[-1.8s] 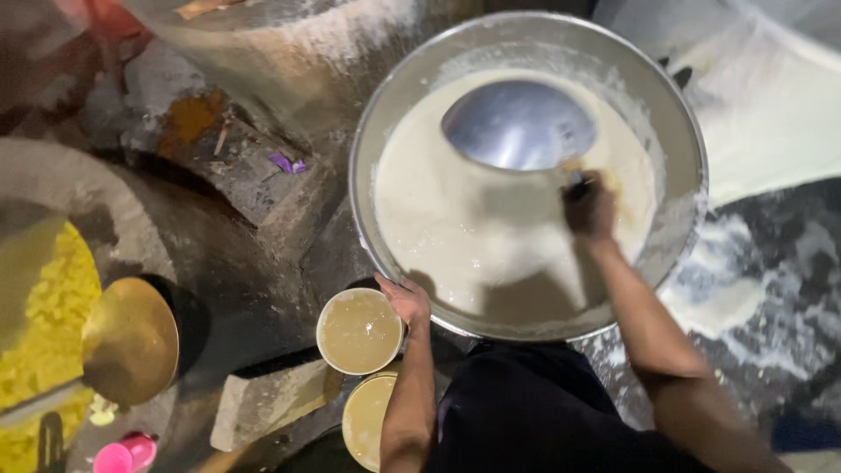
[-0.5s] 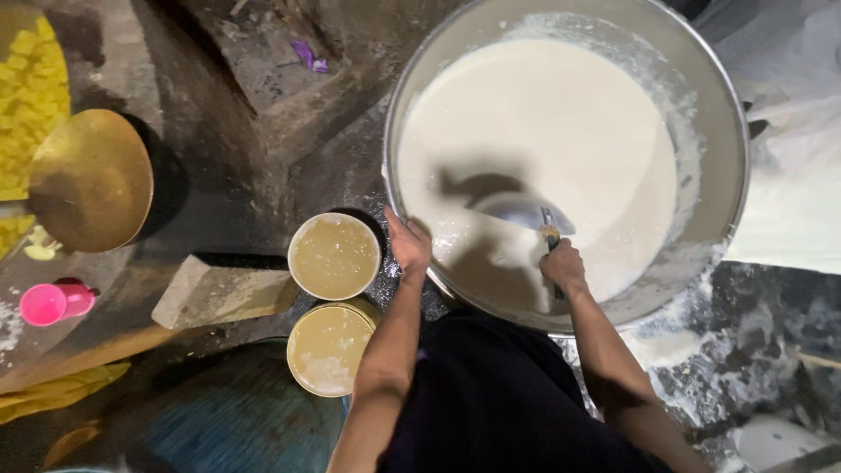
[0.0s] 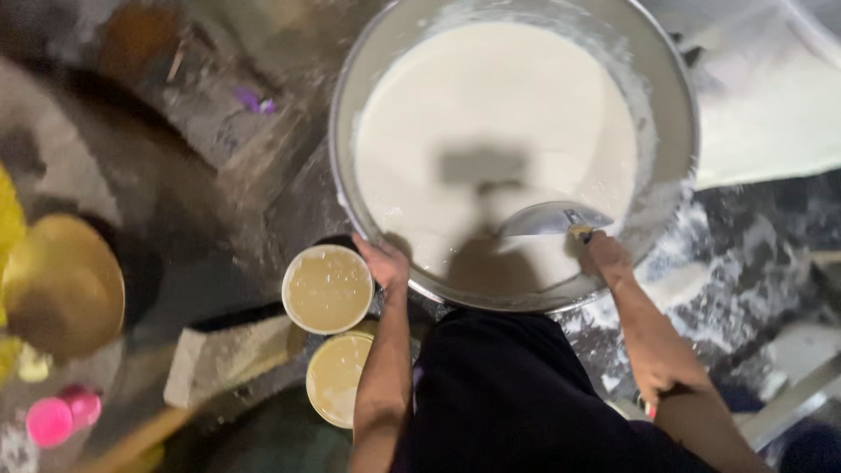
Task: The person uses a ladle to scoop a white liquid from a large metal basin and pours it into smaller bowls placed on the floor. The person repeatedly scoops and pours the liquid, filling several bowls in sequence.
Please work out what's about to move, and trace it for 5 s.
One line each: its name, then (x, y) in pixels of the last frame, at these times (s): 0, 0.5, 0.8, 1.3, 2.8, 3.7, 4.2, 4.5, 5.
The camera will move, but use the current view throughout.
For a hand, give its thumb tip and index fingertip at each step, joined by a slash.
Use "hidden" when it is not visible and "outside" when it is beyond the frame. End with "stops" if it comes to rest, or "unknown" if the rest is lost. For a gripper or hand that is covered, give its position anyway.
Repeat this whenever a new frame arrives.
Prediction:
large silver metal ladle: (557, 221) (619, 199) (617, 116) (630, 124) (563, 173) (459, 173) (447, 201) (466, 212) (514, 239)
left hand: (381, 242)/(351, 236) (398, 239)/(364, 228) (398, 243)/(363, 233) (397, 239)/(366, 229) (395, 239)/(363, 230) (394, 240)/(361, 231) (393, 233)/(360, 225) (389, 231)/(357, 222) (385, 232)/(355, 224)
right hand: (585, 253)/(600, 244) (667, 230)/(675, 223) (650, 180)/(670, 173) (623, 168)/(655, 167) (552, 207)/(563, 203) (479, 206)/(485, 195) (477, 231)/(482, 219) (498, 238)/(501, 231) (547, 262)/(552, 253)

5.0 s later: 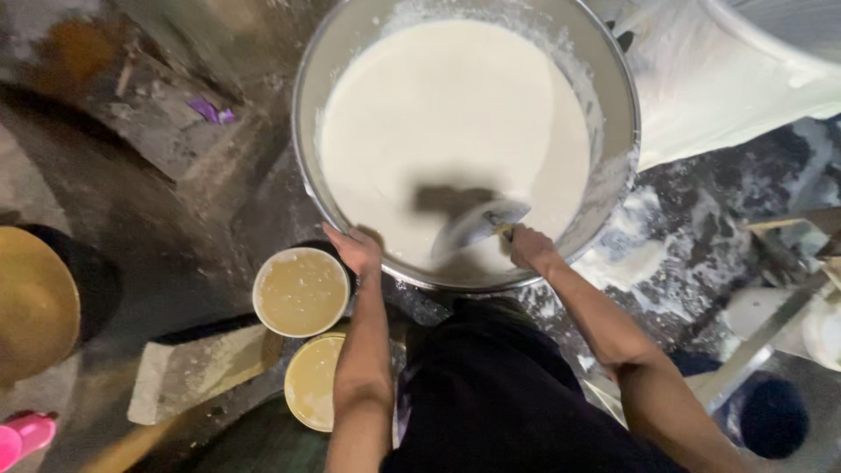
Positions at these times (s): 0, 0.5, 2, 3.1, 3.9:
large silver metal ladle: (481, 226) (540, 238) (688, 168) (560, 174) (507, 158)
right hand: (515, 245)/(520, 236) (588, 253)/(588, 248) (763, 229)/(776, 212) (543, 215)/(543, 215) (499, 204)/(495, 211)

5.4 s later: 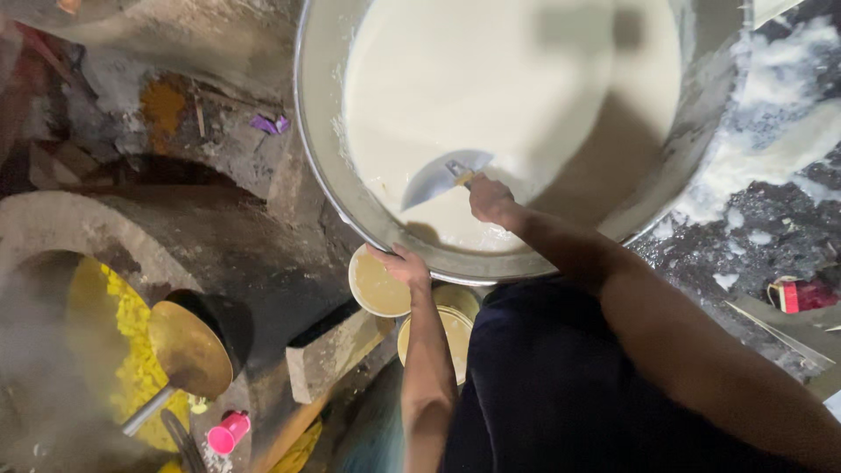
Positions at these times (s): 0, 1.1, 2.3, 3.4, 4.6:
large silver metal ladle: (445, 177) (551, 207) (796, 188) (418, 196) outside
left hand: (395, 247)/(365, 246) (401, 242)/(367, 243) (407, 244)/(376, 244) (447, 418)/(443, 430) outside
right hand: (478, 198)/(484, 187) (576, 224)/(581, 218) outside (481, 275)/(484, 269) outside

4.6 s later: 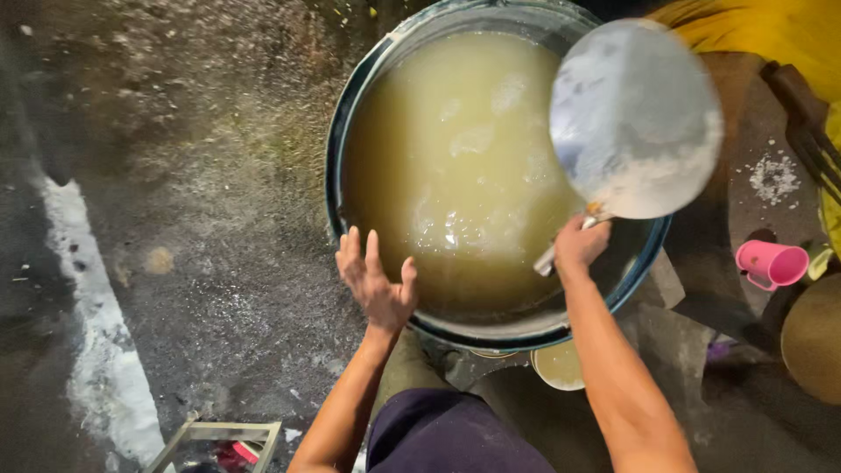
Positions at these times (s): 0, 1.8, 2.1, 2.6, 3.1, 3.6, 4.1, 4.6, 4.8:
large silver metal ladle: (635, 121) outside outside outside outside outside outside outside outside
right hand: (579, 215)/(588, 213) outside outside outside outside outside outside outside outside

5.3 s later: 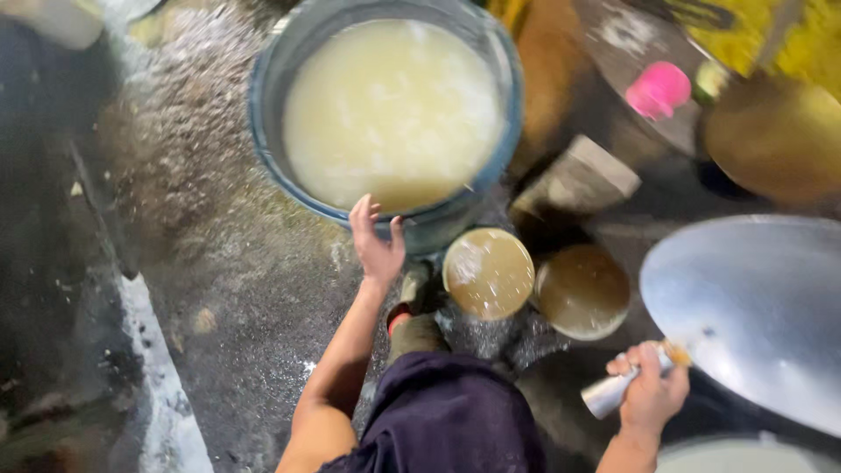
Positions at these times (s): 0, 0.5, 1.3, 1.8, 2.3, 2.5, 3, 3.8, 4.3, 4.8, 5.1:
large silver metal ladle: (749, 322) (436, 49) (262, 155) (438, 146) (710, 320) (763, 385) (785, 446) (785, 462) outside outside outside
left hand: (397, 220)/(369, 196) (263, 235)/(227, 221) (224, 229)/(196, 223) (229, 207)/(207, 204) unknown
right hand: (644, 346)/(649, 352) (424, 153)/(432, 152) (309, 221)/(318, 220) (457, 247)/(463, 249) (670, 423)/(673, 427) (695, 460)/(695, 471) (694, 449)/(692, 451) (714, 443)/(715, 446) outside outside outside

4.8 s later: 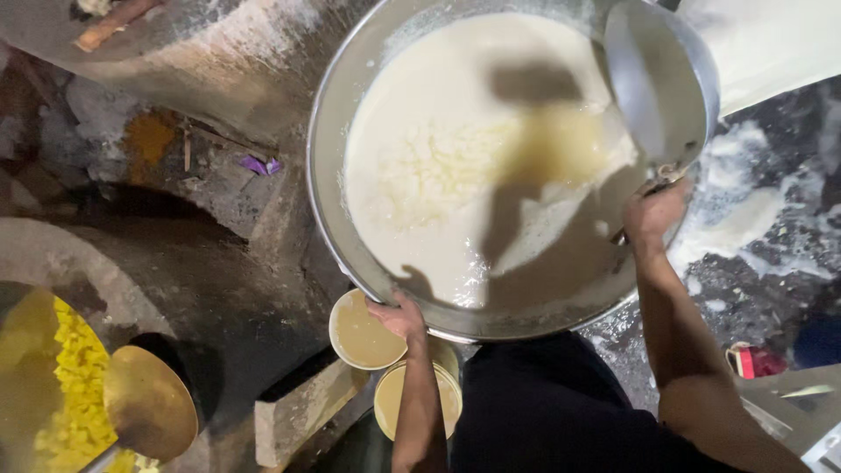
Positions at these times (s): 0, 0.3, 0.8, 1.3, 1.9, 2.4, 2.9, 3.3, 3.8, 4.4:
large silver metal ladle: (661, 85) (570, 96) (393, 145) (391, 177) (460, 221) (519, 234) (581, 234) (616, 207) (602, 104) (625, 147)
left hand: (396, 292)/(361, 299) (386, 291)/(363, 296) (384, 292)/(365, 295) (388, 295)/(369, 296) (388, 299)/(373, 299) (388, 298)/(368, 298) (388, 292)/(369, 292) (389, 285)/(368, 286) stops
right hand: (650, 182)/(667, 172) (624, 180)/(645, 171) (457, 190)/(465, 178) (445, 206)/(454, 194) (516, 246)/(522, 229) (571, 259)/(580, 241) (641, 256)/(637, 239) (686, 229)/(687, 214) (629, 173)/(652, 160) (614, 199)/(639, 202)

